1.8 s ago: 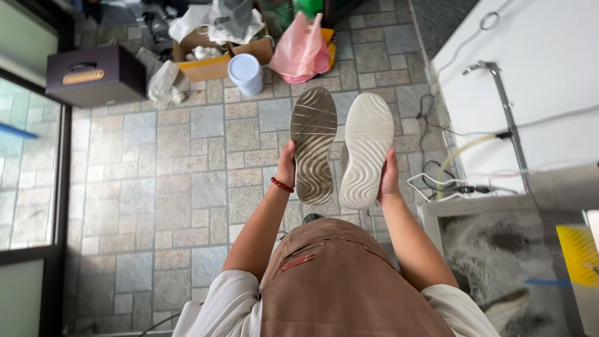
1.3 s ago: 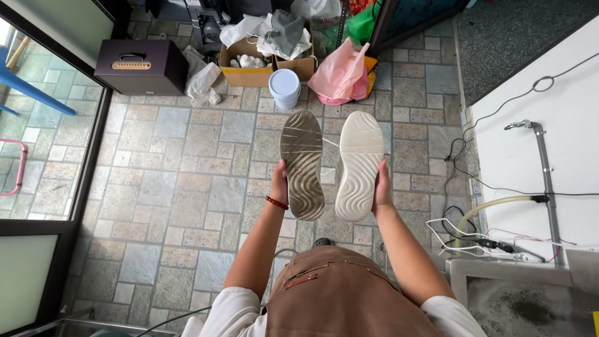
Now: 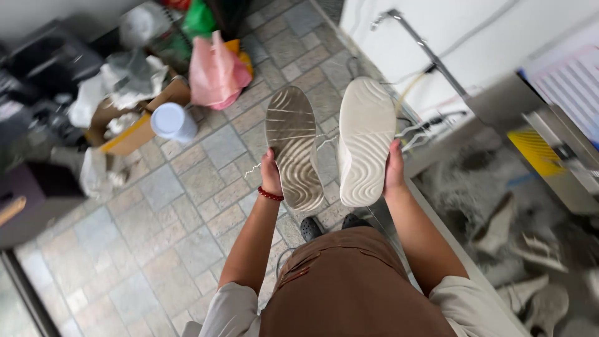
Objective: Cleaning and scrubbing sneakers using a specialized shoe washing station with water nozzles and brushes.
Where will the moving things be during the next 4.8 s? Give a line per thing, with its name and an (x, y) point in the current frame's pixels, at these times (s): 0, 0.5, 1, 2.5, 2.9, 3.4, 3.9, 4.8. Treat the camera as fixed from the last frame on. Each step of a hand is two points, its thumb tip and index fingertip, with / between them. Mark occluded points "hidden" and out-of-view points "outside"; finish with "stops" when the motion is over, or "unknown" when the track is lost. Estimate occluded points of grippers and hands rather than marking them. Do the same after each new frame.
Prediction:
white sneaker with dirty brown sole: (294, 148) (502, 133) (453, 200) (447, 177) (433, 164) (431, 158) stops
white sneaker with clean white sole: (365, 140) (582, 244) outside (538, 258) (542, 245) (528, 212) (492, 191) (530, 215)
left hand: (268, 150)/(290, 139) (540, 146)/(552, 128) (477, 218)/(490, 201) (465, 182)/(472, 162) (449, 156)/(446, 156) (494, 187)/(491, 188) (488, 172)/(492, 183) (540, 199)/(550, 188)
right hand: (399, 141)/(368, 131) outside/(576, 241) (598, 315)/outside (542, 265)/(544, 267) (562, 258)/(544, 248) (532, 216)/(534, 218) (489, 208)/(501, 211) (531, 256)/(523, 243)

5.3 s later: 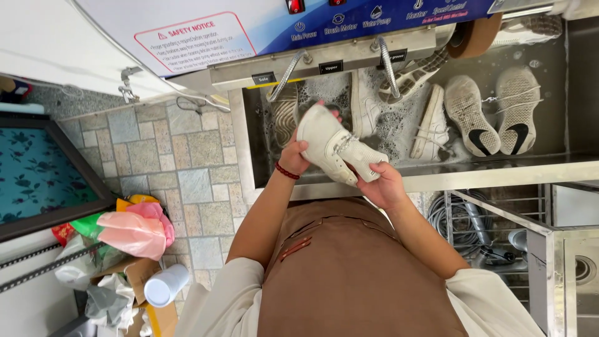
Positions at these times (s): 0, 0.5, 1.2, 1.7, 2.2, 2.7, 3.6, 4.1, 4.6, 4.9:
white sneaker with clean white sole: (333, 145) (314, 142) (329, 103) (322, 133) (323, 128) (326, 115) (331, 117) (328, 101) (338, 101) (333, 109)
flexible metal nozzle hose: (387, 67) (387, 67) (387, 67) (387, 67) (371, 56) stops
left hand: (307, 145)/(325, 103) (286, 121)/(318, 98) (308, 74)/(318, 77) (311, 102)/(318, 101) (312, 96)/(318, 93) (320, 85)/(325, 89) (313, 90)/(321, 77) (306, 68)/(316, 70) (306, 64)/(318, 65) (304, 74)/(317, 74)
right hand: (373, 162)/(355, 145) (373, 149)/(325, 134) (357, 83)/(324, 74) (363, 92)/(404, 78) (332, 55)/(323, 81) (323, 130)/(329, 128) (328, 109)/(327, 101) (339, 87)/(332, 77) (328, 76)/(320, 73) (329, 90)/(321, 85)

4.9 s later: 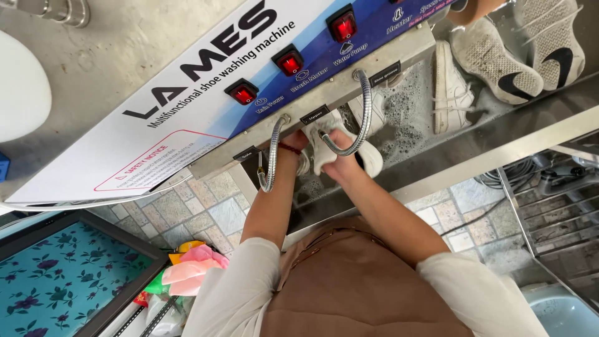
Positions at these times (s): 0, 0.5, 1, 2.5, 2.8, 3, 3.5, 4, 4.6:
white sneaker with clean white sole: (339, 142) (334, 151) (326, 146) (326, 154) (324, 153) (323, 157) (324, 166) (328, 168) (353, 149)
left hand: (291, 110)/(304, 103) (298, 110)/(314, 106) (284, 112)/(299, 104) (290, 123)/(298, 122) (296, 123)/(304, 122) (291, 126)/(306, 120) (293, 145)/(313, 136) (291, 121)/(322, 115) (310, 122)/(306, 109)
right hand: (329, 135)/(318, 132) (354, 139)/(328, 132) (345, 106)/(311, 109) (364, 99)/(332, 94) (361, 99)/(325, 98) (361, 104)/(329, 101) (361, 118)/(324, 121) (338, 162)/(322, 157) (337, 133)/(319, 130)

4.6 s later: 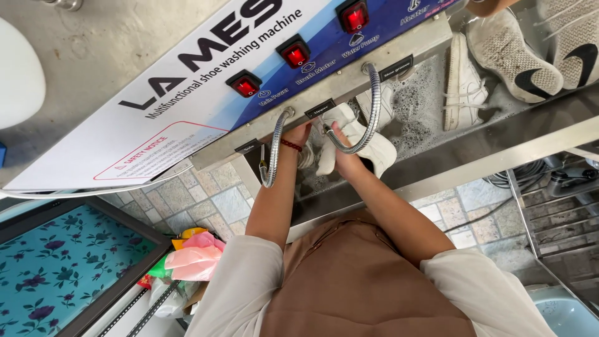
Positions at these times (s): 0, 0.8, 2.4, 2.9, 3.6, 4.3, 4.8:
white sneaker with clean white sole: (354, 140) (364, 139) (360, 139) (349, 135) (363, 136) (370, 138) (362, 139)
left hand: (312, 111)/(308, 99) (331, 120)/(323, 109) (292, 164)/(292, 164) (314, 104)/(314, 97) (305, 90)/(312, 80) (324, 146)/(313, 145) (348, 146)/(343, 138)
right hand: (337, 123)/(320, 120) (345, 125)/(333, 129) (386, 119)/(350, 119) (354, 111)/(326, 107) (327, 125)/(321, 126) (341, 128)/(334, 126) (337, 132)/(326, 132)

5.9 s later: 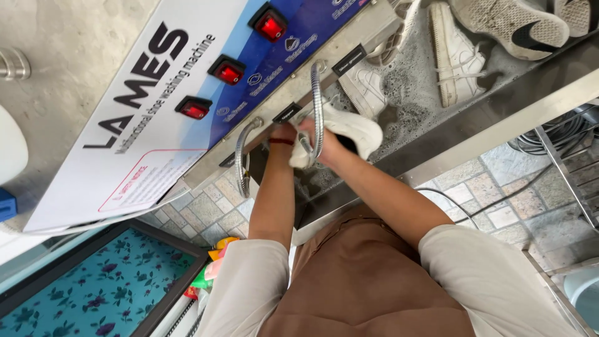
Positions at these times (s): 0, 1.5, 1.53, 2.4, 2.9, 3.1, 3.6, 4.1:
white sneaker with clean white sole: (342, 129) (325, 155) (324, 155) (328, 164) (329, 159) (325, 159) (318, 154) (315, 144)
left hand: (291, 99)/(298, 91) (284, 132)/(297, 124) (284, 132)/(296, 123) (293, 142)/(306, 132) (313, 143)/(315, 132) (312, 142)/(317, 137) (308, 137)/(311, 128) (311, 166)/(311, 166)
right hand: (304, 124)/(302, 127) (336, 105)/(310, 109) (335, 106)/(312, 111) (340, 111)/(316, 113) (346, 101)/(320, 104) (340, 99)/(316, 104) (338, 90)/(309, 99) (344, 89)/(311, 94)

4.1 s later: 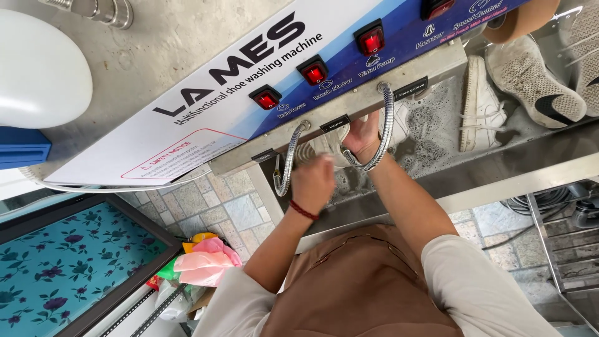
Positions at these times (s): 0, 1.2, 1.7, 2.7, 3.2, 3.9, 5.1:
white sneaker with clean white sole: (332, 142) (330, 149) (331, 149) (321, 149) (325, 145) (325, 138) (329, 141)
left hand: (330, 159)/(330, 159) (328, 137)/(328, 123) (317, 134)/(317, 127) (309, 133)/(311, 125) (319, 137)/(321, 132) (330, 139)/(329, 131) (320, 133)/(321, 126)
right hand: (375, 96)/(340, 94) (367, 99)/(343, 97) (339, 134)/(336, 122) (321, 142)/(324, 124) (324, 145)/(326, 124) (334, 131)/(332, 118) (336, 125)/(334, 110)

